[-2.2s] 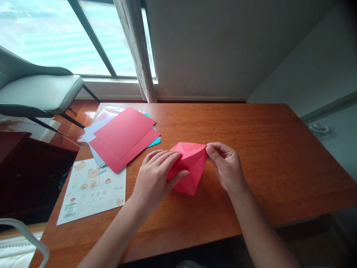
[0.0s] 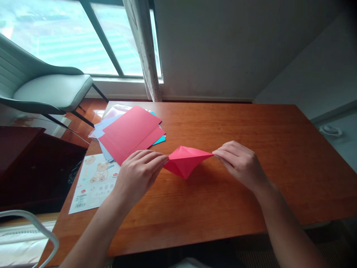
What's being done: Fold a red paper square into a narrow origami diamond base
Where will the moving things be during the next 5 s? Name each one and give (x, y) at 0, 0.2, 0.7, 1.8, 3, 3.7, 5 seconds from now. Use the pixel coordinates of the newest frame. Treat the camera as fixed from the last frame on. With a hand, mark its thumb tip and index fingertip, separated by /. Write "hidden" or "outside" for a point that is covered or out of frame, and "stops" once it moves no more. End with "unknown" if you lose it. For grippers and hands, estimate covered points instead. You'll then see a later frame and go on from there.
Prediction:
red origami paper: (186, 159) (185, 159) (188, 160) (186, 157) (191, 163) (191, 166) (192, 160)
left hand: (163, 163)/(168, 160) (158, 160)/(162, 157) (165, 160)/(168, 154) (171, 155)/(167, 145) (176, 164)/(179, 149) (174, 164)/(179, 153) (181, 180)/(182, 156)
right hand: (218, 157)/(211, 157) (218, 157)/(212, 156) (203, 152)/(203, 151) (205, 162)/(206, 139) (201, 181)/(199, 151) (206, 188)/(200, 152) (201, 168)/(200, 150)

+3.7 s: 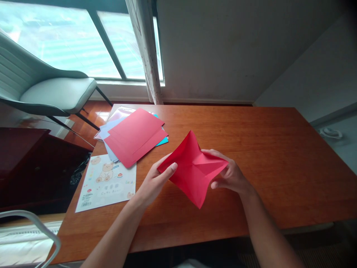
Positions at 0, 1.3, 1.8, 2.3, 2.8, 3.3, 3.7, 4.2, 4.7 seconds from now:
red origami paper: (194, 166) (194, 161) (193, 163) (193, 164) (192, 162) (190, 156) (191, 152) stops
left hand: (178, 164)/(182, 154) (185, 179)/(185, 156) (189, 180)/(186, 154) (188, 180)/(184, 150) (185, 175)/(186, 151) (182, 169)/(183, 148) stops
right hand: (209, 187)/(202, 153) (203, 168)/(202, 151) (202, 171)/(200, 153) (201, 172)/(200, 154) (199, 170)/(197, 153) (196, 162)/(199, 144) (191, 152)/(192, 156) (192, 153)/(194, 146) (194, 153)/(192, 147)

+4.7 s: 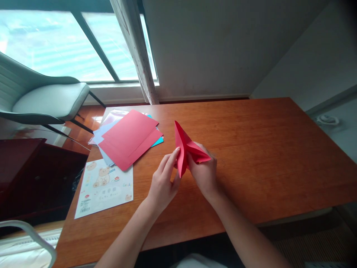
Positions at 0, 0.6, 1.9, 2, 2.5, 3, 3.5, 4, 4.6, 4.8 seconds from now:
red origami paper: (186, 148) (185, 152) (185, 157) (185, 158) (185, 161) (186, 165) (186, 161) (180, 154) (178, 152) (178, 151)
left hand: (177, 170)/(179, 148) (175, 167)/(175, 147) (180, 170)/(181, 153) (180, 171)/(180, 153) (177, 168)/(180, 155) (180, 169)/(181, 161) (180, 169)/(182, 159) (176, 166)/(175, 155) stops
right hand: (188, 151)/(187, 145) (198, 167)/(196, 141) (192, 162)/(189, 154) (192, 163)/(189, 154) (191, 165)/(190, 151) (192, 165)/(192, 161) (191, 164)/(188, 154) (186, 164)/(188, 158) (178, 162)/(176, 160) (178, 160)/(176, 158)

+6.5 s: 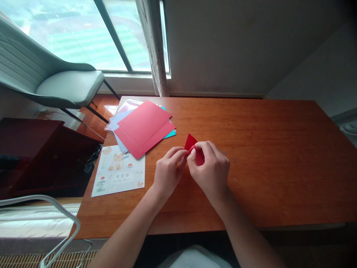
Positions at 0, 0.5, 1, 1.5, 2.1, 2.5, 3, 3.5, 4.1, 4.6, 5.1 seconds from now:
red origami paper: (192, 146) (192, 146) (195, 145) (195, 143) (193, 146) (196, 149) (198, 152) (194, 153) (195, 156) (196, 162) (195, 162)
left hand: (186, 157)/(190, 154) (186, 156)/(189, 154) (192, 161)/(191, 148) (190, 160)/(189, 145) (187, 158)/(188, 143) (187, 158)/(189, 146) (188, 159)/(190, 147) (189, 160)/(191, 150) (190, 160)/(193, 151) (190, 160)/(187, 145) (192, 161)/(194, 159)
right hand: (195, 152)/(194, 152) (195, 151)/(194, 150) (195, 154)/(194, 155) (193, 154)/(190, 154) (197, 158)/(188, 156) (220, 148)/(218, 141) (211, 158)/(210, 141) (204, 161)/(199, 144) (204, 159)/(197, 151) (201, 157)/(199, 147) (199, 158)/(194, 153)

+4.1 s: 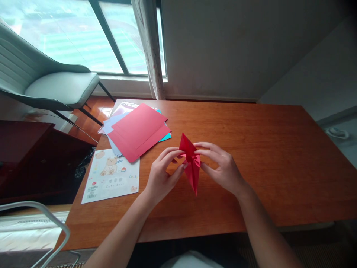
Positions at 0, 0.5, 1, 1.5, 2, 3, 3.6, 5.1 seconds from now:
left hand: (185, 163)/(188, 155) (185, 164)/(182, 149) (187, 164)/(189, 163) (186, 165)/(186, 168) (181, 160)/(190, 158) (189, 168)/(192, 162) (188, 167)/(189, 162) (185, 167)/(193, 164)
right hand: (199, 162)/(192, 155) (196, 161)/(194, 151) (194, 162)/(190, 157) (194, 161)/(196, 161) (195, 168)/(191, 163) (196, 166)/(195, 165) (197, 166)/(194, 166) (198, 163)/(199, 171)

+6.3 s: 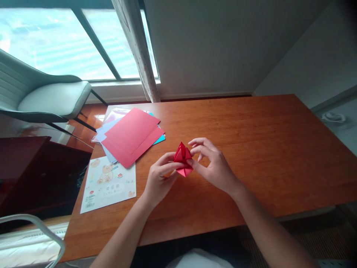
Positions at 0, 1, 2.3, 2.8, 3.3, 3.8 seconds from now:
left hand: (182, 168)/(189, 168) (179, 167)/(184, 165) (180, 167)/(186, 164) (182, 167)/(188, 166) (177, 167)/(184, 162) (178, 167)/(182, 163)
right hand: (190, 161)/(189, 159) (191, 154)/(191, 153) (191, 151)/(192, 154) (193, 154)/(192, 151) (191, 155)/(192, 151) (193, 152)/(195, 151)

